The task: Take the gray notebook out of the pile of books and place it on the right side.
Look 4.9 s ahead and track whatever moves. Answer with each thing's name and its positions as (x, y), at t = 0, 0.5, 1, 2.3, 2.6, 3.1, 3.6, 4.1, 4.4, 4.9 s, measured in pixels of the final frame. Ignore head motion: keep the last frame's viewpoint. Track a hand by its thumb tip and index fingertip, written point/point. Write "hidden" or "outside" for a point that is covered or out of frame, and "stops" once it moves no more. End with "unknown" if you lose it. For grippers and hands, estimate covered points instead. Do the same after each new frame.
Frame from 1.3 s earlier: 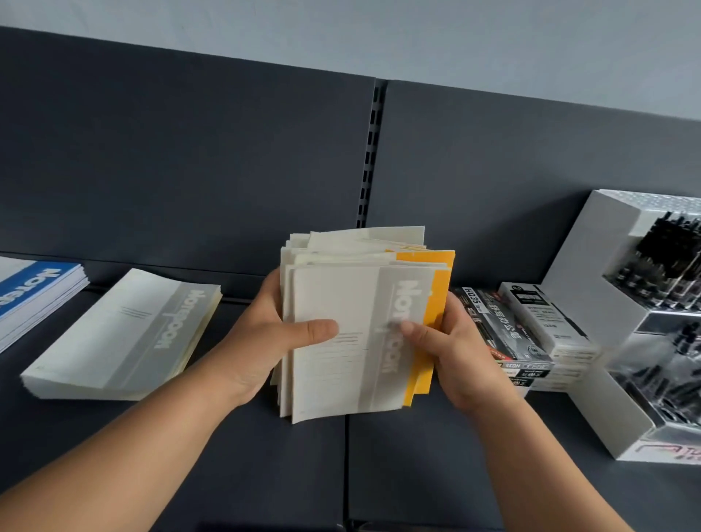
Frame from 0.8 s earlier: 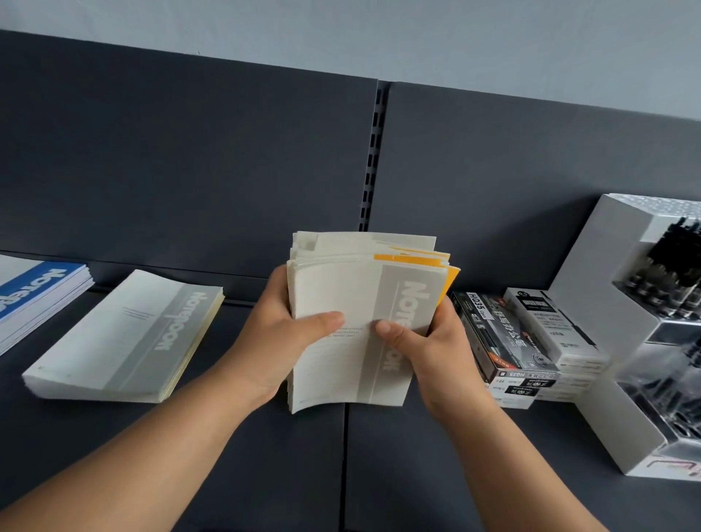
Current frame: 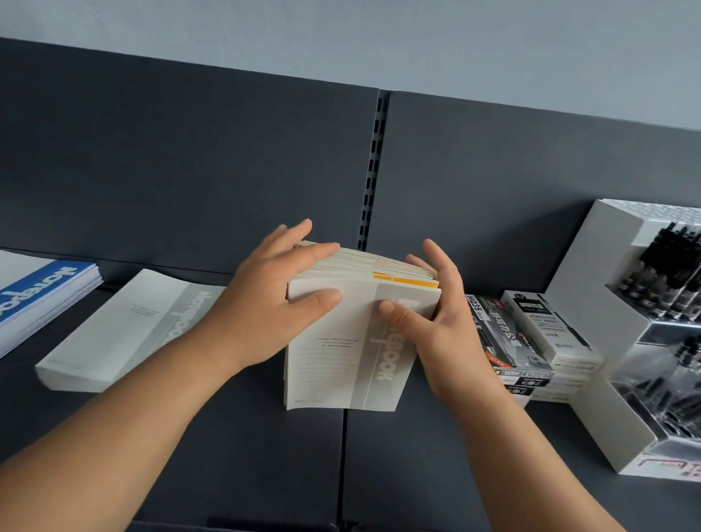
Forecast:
stack of gray notebooks with a yellow one: (355, 329) (356, 331) (354, 331) (348, 321) (309, 322) (278, 350) (262, 349) (252, 348) (246, 347) (257, 360)
stack of gray notebooks: (131, 329) (131, 329) (131, 329) (131, 329) (131, 329) (131, 329) (48, 318) outside stops
left hand: (340, 292)/(345, 239) (343, 302)/(341, 221) (354, 312)/(347, 230) (301, 344)/(310, 290) (280, 303)/(279, 291) (227, 308)/(218, 309) (109, 331)/(119, 310) (177, 304)/(163, 318) (211, 328)/(195, 332) (226, 315)/(223, 308)
right hand: (377, 306)/(421, 240) (391, 307)/(401, 248) (394, 304)/(395, 240) (374, 345)/(371, 304) (346, 324)/(332, 310) (317, 336)/(310, 335) (290, 334)/(288, 333) (280, 335)/(287, 329) (280, 334)/(297, 317) (282, 322)/(297, 311)

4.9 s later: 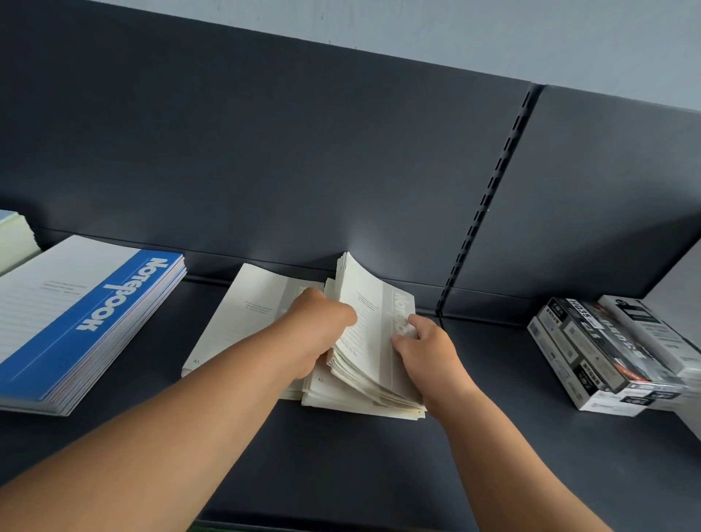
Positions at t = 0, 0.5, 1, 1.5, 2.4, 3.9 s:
stack of gray notebooks with a yellow one: (370, 362) (367, 355) (362, 349) (357, 345) stops
stack of gray notebooks: (254, 324) (254, 324) (254, 324) (244, 363) (246, 361) (201, 356)
thin bundle of gray notebooks: (375, 329) (273, 281) (264, 325) (272, 326) (270, 323) (255, 320)
left hand: (350, 318)/(336, 309) (231, 281)/(243, 265) (226, 323)/(228, 317) (245, 408)/(255, 298) (240, 405)/(244, 293) (308, 382)/(303, 322)
right hand: (399, 326)/(403, 313) (404, 303)/(394, 301) (378, 326)/(392, 319) (354, 435)/(372, 323) (358, 420)/(382, 321) (369, 406)/(403, 366)

